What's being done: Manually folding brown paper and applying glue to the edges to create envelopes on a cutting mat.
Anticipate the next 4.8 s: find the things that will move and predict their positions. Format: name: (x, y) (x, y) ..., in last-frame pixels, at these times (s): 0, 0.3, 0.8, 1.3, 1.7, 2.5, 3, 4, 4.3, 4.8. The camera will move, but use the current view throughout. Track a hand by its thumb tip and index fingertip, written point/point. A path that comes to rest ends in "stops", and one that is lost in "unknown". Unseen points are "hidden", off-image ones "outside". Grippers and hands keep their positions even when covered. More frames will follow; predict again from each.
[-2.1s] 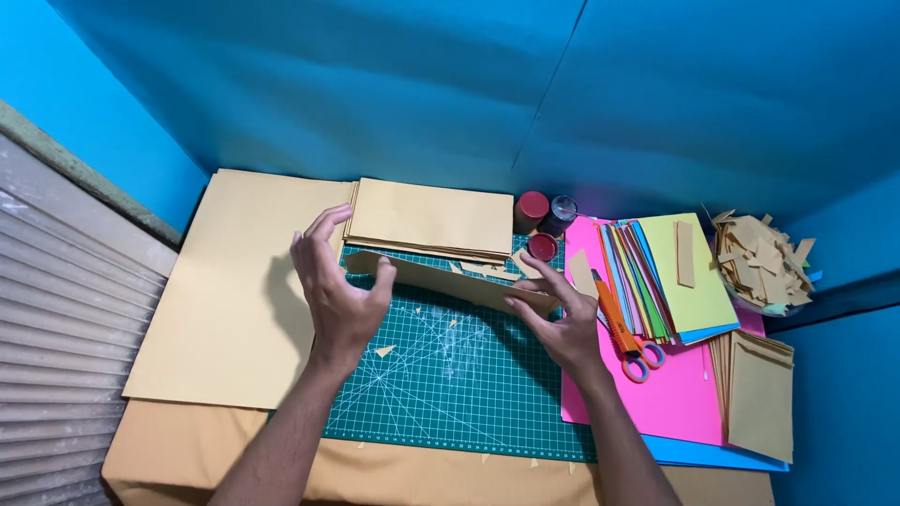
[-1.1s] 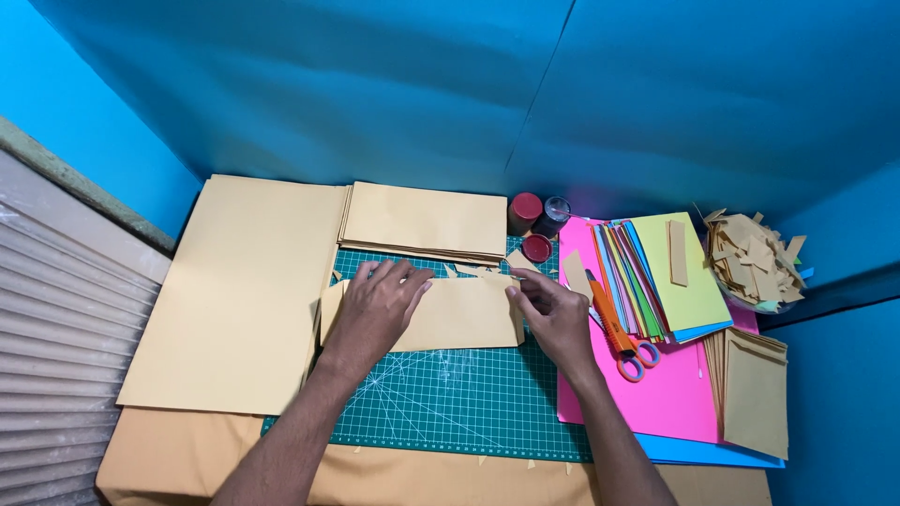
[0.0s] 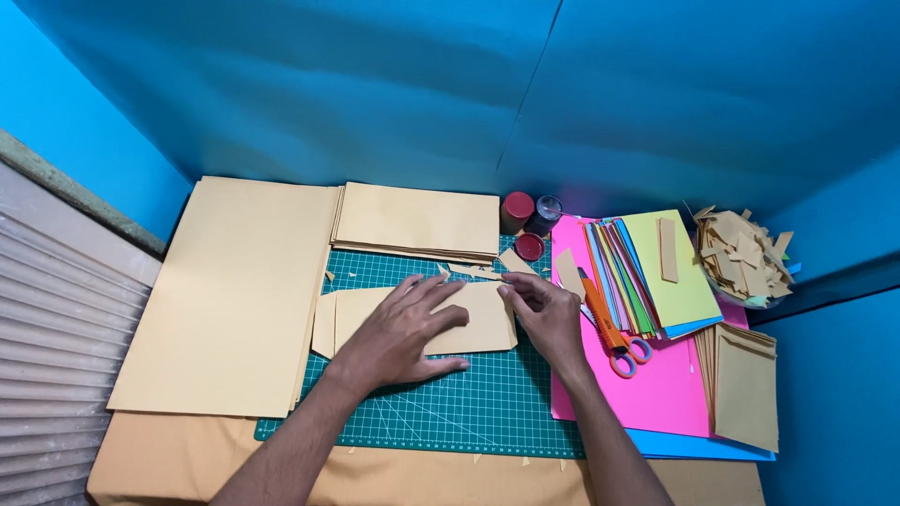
cotton swab glue applicator: hidden hidden hidden (566, 204) (566, 213) (530, 278) (531, 292) stops
left hand: (466, 367)/(469, 327) (456, 356)/(458, 316) (451, 358)/(457, 313) (449, 358)/(457, 310) (449, 359)/(460, 308) (471, 360)/(475, 315) (479, 346)/(486, 310) (466, 347)/(505, 324) stops
right hand: (505, 292)/(504, 273) (503, 291)/(504, 269) (572, 226)/(577, 205) (578, 214)/(575, 214) (582, 219)/(578, 218) (538, 286)/(534, 276) (534, 296)/(534, 285) (539, 289)/(537, 284) stops

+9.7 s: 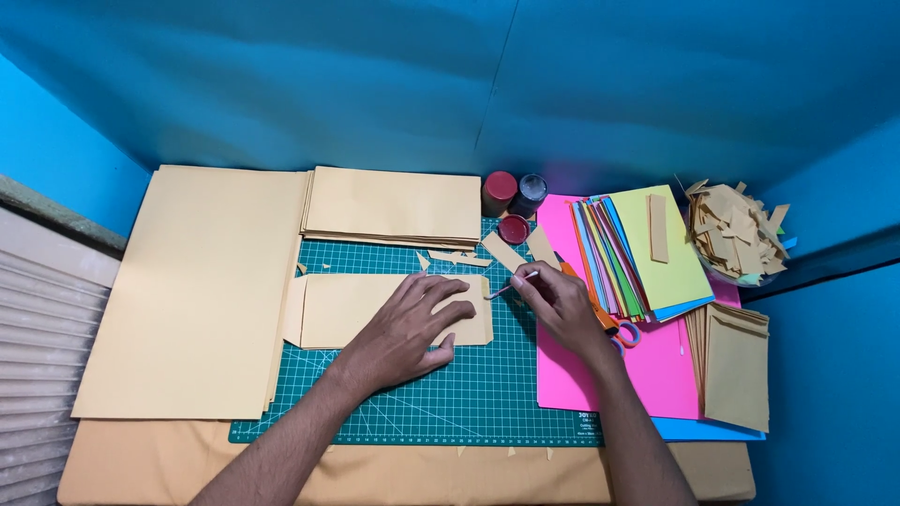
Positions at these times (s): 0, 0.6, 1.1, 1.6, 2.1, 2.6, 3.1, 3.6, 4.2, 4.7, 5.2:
cotton swab glue applicator: (512, 285) (511, 289) (512, 287) (511, 289) (509, 295) (510, 300) (510, 293) (506, 307) stops
right hand: (518, 280)/(510, 281) (516, 284)/(509, 287) (516, 278)/(512, 283) (516, 280)/(510, 285) (511, 287)/(505, 291) (512, 289)/(505, 295) (512, 285)/(506, 291) (503, 298)/(500, 306) stops

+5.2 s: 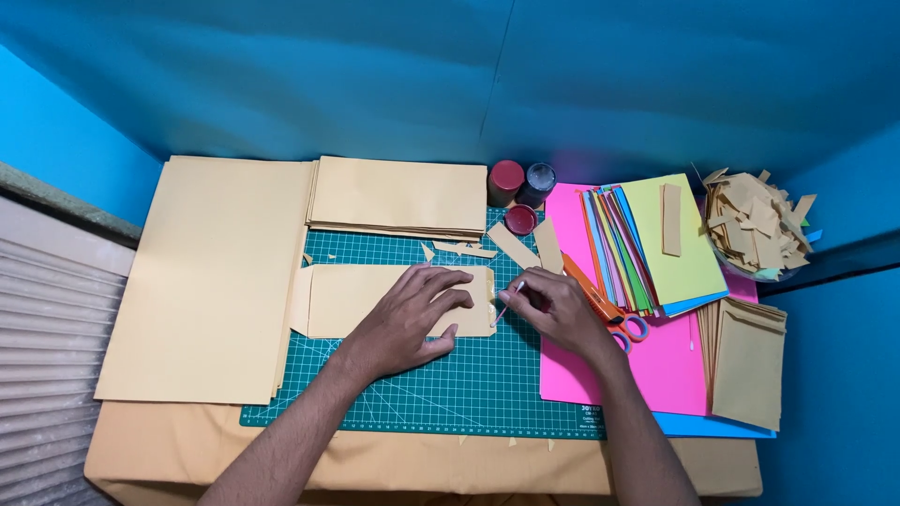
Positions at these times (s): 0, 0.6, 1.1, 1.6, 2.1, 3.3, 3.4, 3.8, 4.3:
cotton swab glue applicator: (509, 302) (507, 307) (509, 305) (512, 290) (512, 272) stops
right hand: (502, 293)/(506, 300) (500, 298)/(503, 302) (503, 298)/(504, 302) (507, 281)/(509, 287) (511, 263)/(510, 267) (517, 262)/(516, 271) stops

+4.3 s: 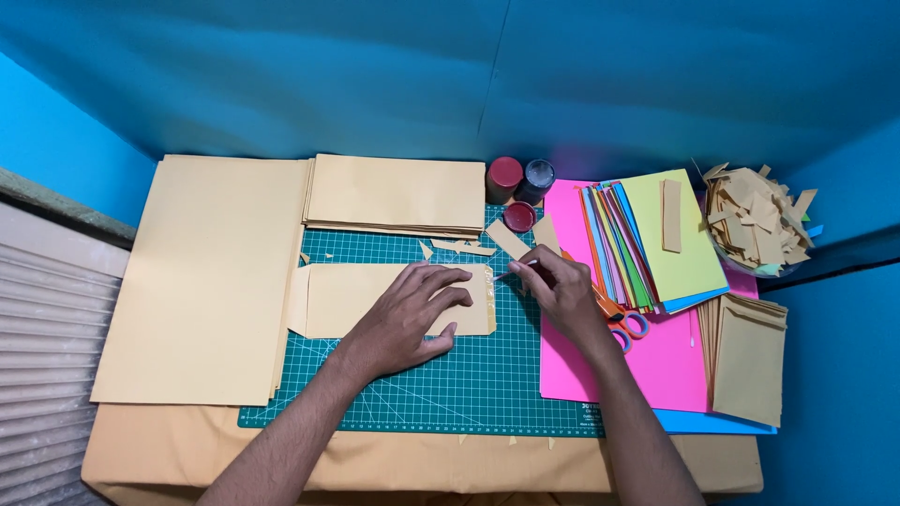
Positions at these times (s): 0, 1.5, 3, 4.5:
brown paper envelope: (392, 299) (390, 300) (429, 349) (443, 375)
cotton swab glue applicator: (513, 271) (559, 175) stops
left hand: (456, 324)/(472, 300) (449, 311)/(470, 302) (426, 278)/(423, 252) (439, 286)/(447, 268)
right hand: (514, 265)/(515, 272) (556, 171)/(562, 172) (488, 279)/(497, 243) (468, 288)/(463, 268)

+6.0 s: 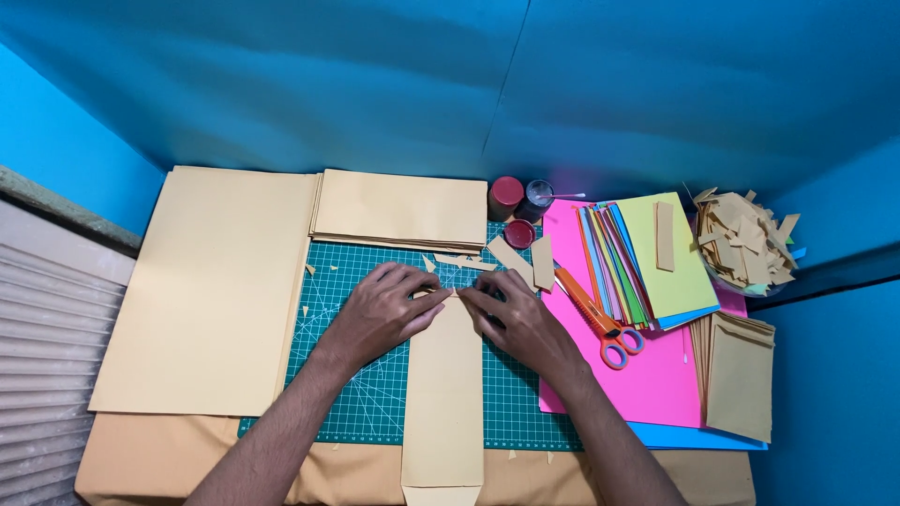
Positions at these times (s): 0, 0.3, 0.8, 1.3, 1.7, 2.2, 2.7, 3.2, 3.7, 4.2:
left hand: (441, 308)/(445, 301) (439, 307)/(439, 292) (434, 306)/(436, 295) (436, 306)/(438, 298) (433, 309)/(438, 300) (428, 310)/(434, 292) (426, 312)/(432, 289) (436, 329)/(463, 308) (436, 330)/(449, 304) (437, 332)/(439, 296)
right hand: (474, 310)/(458, 295) (473, 306)/(469, 284) (472, 305)/(465, 293) (474, 306)/(465, 294) (473, 308)/(466, 297) (473, 307)/(471, 293) (477, 307)/(478, 301) (483, 315)/(462, 300) (478, 323)/(477, 300) (468, 323)/(467, 311)

